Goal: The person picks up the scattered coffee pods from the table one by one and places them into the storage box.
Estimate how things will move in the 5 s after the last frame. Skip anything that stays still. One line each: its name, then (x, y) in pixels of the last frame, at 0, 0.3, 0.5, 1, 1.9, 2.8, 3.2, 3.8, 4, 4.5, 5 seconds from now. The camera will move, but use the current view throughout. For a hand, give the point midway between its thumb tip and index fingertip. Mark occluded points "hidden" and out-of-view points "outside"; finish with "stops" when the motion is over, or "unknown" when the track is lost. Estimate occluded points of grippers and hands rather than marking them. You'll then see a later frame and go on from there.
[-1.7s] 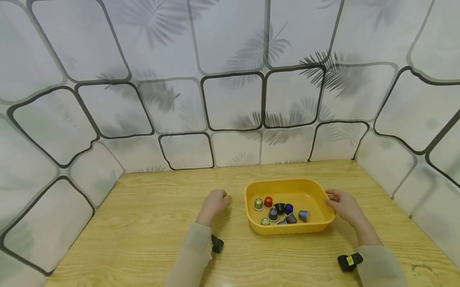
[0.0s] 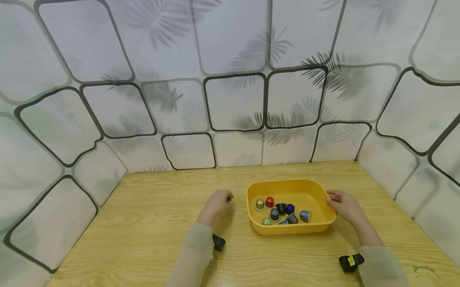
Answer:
pale green coffee pod: (231, 202) (229, 194) (231, 192) (239, 190) (259, 190) (281, 193) (291, 194) (299, 190) (302, 187) (305, 178) hidden
left hand: (232, 200) (235, 195) (237, 192) (245, 189) (264, 190) (286, 192) (295, 193) (304, 190) (306, 188) (309, 178) (304, 181)

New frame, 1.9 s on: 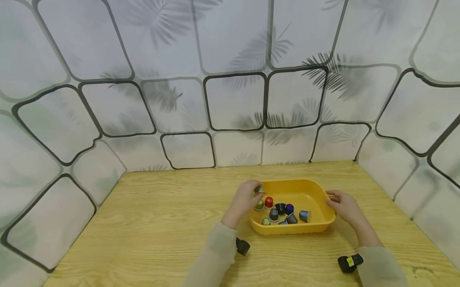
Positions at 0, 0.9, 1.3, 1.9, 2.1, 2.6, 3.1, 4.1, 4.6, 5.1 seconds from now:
pale green coffee pod: (259, 190) (280, 193) (291, 194) (299, 190) (301, 188) (305, 178) hidden hidden hidden hidden
left hand: (264, 190) (286, 193) (295, 193) (304, 190) (305, 188) (309, 179) (304, 181) (302, 200) (303, 204) (301, 206)

